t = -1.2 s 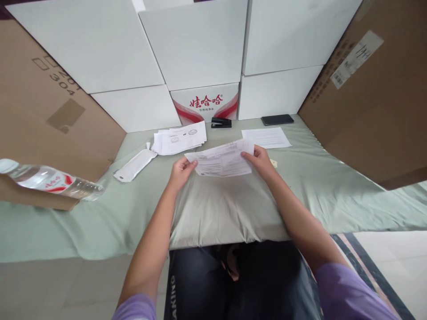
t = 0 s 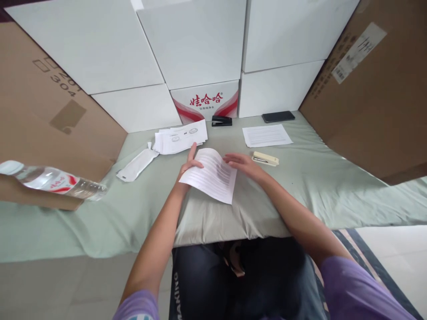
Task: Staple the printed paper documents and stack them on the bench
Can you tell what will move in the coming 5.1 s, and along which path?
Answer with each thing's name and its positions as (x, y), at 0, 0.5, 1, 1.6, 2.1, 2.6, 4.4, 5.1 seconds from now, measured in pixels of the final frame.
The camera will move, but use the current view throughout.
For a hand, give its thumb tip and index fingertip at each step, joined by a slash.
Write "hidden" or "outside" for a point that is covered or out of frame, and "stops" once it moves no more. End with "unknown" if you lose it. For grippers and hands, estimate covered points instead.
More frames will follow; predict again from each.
printed text paper set: (211, 175) (220, 179) (228, 189) (223, 174) (228, 170) (230, 169) (229, 174) (234, 176)
right hand: (229, 162)/(225, 156) (234, 171)/(235, 171) (236, 166)/(235, 170) (246, 169)/(247, 170) (280, 140)/(278, 142) (261, 147)/(260, 151) (252, 149)/(252, 156) (251, 150)/(251, 156)

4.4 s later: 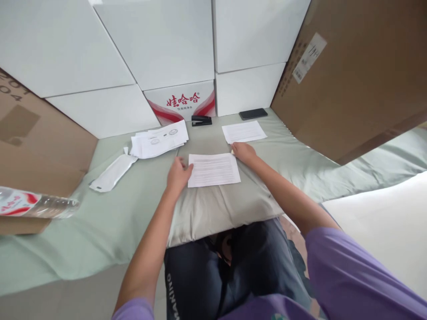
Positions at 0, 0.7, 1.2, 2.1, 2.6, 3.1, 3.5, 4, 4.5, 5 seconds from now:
printed text paper set: (213, 170) (218, 172) (217, 170) (215, 166) (220, 142) (249, 123) (247, 128) (245, 129) stops
left hand: (193, 163)/(189, 157) (234, 153)/(232, 151) unknown
right hand: (232, 145)/(233, 151) (231, 145)/(233, 151) (233, 144)/(234, 150) (227, 145)/(228, 152) (241, 140)/(241, 142) (264, 131)/(262, 129) (264, 133)/(262, 132) (263, 133)/(260, 131) (257, 119)/(259, 114) (194, 162)/(192, 160)

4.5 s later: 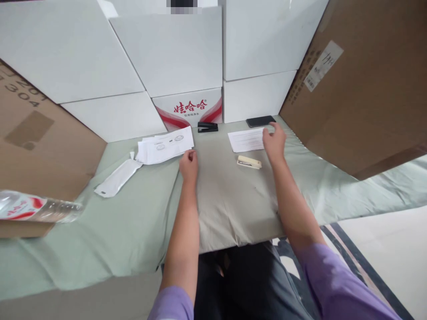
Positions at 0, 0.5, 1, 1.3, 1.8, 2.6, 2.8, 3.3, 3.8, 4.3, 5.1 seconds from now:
paper set with oval stamps: (169, 143) (169, 143) (175, 146) (194, 152) (194, 153) (200, 150) (200, 157) (207, 168) (208, 167) (207, 168) (208, 162)
left hand: (195, 153)/(197, 153) (190, 158)/(184, 147) (189, 149)/(189, 151) (211, 161)/(208, 163) (203, 154)/(204, 156) (210, 162)/(209, 158) (187, 152)/(173, 140) (185, 163)/(182, 157) (194, 166)/(193, 160) (193, 165)/(191, 161) (194, 165)/(193, 166)
right hand: (265, 130)/(267, 124) (198, 172)/(196, 169) (204, 159)/(202, 162) (211, 155)/(209, 154) (210, 153)/(208, 155) (211, 154)/(208, 153) (213, 161)/(208, 163) (222, 165)/(219, 160) (224, 162)/(220, 160) (220, 166)/(217, 162) (238, 150)/(236, 148)

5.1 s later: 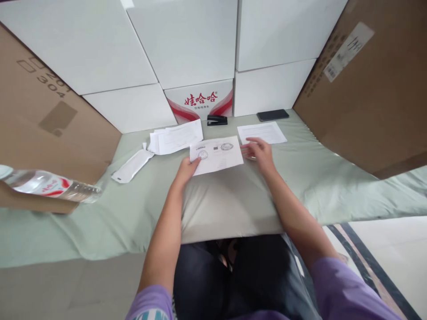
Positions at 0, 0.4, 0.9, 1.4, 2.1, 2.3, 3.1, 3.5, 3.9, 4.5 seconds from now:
paper set with oval stamps: (217, 155) (224, 166) (226, 167) (228, 168) (226, 171) (226, 171) (227, 170) (224, 174) (220, 169) (249, 133)
left hand: (203, 157)/(202, 158) (210, 165)/(210, 166) (212, 166)/(212, 167) (213, 167)/(212, 167) (251, 155)/(246, 154) (250, 153)/(245, 153) (249, 153)/(242, 154) (243, 166)/(239, 157) (225, 147)/(223, 147) (208, 151)/(207, 153)
right hand: (248, 143)/(246, 141) (267, 139)/(265, 141) (251, 146)/(252, 154) (251, 148)/(250, 154) (252, 147)/(253, 150) (251, 147)/(252, 149) (251, 146)/(251, 151) (255, 141)/(254, 150) (235, 156)/(237, 158) (272, 135)/(272, 136)

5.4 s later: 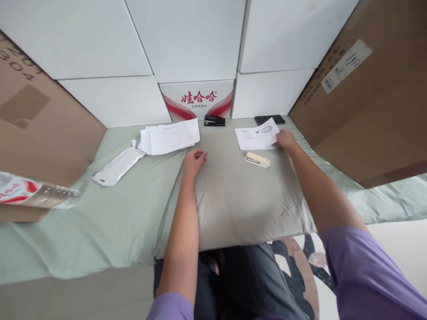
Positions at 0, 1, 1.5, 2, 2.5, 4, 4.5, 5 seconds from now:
printed text paper set: (175, 135) (178, 131) (195, 139) (223, 130) (223, 127) (208, 144) (207, 162) (209, 160)
right hand: (278, 136)/(273, 136) (204, 139)/(200, 140) (220, 150)/(219, 148) (231, 148)/(234, 143) (231, 147)/(235, 141) (225, 149)/(225, 145) (230, 159)/(228, 157) (234, 162)/(232, 166)

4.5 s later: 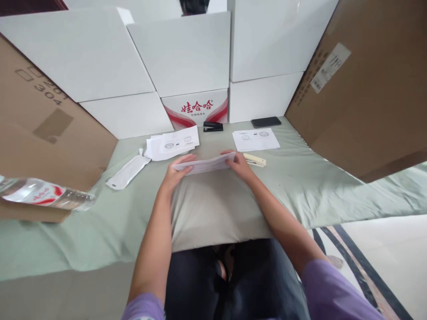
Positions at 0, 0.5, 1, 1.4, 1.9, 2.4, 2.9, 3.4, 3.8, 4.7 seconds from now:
printed text paper set: (205, 164) (208, 162) (217, 171) (219, 174) (219, 174) (220, 173) (221, 177) (219, 177) (219, 175) (191, 144)
left hand: (194, 163)/(192, 154) (198, 164)/(196, 161) (203, 168)/(203, 168) (204, 171)/(204, 170) (203, 170)/(205, 169) (204, 170)/(205, 169) (206, 176)/(210, 175) (205, 175)/(206, 175) (205, 173)/(206, 174) (180, 156)/(176, 151)
right hand: (226, 160)/(224, 158) (231, 163)/(229, 166) (254, 153)/(251, 157) (246, 153)/(245, 159) (255, 146)/(259, 143) (245, 148)/(244, 143) (242, 148)/(241, 144) (242, 150)/(236, 147) (239, 143)/(237, 147) (210, 143)/(211, 144)

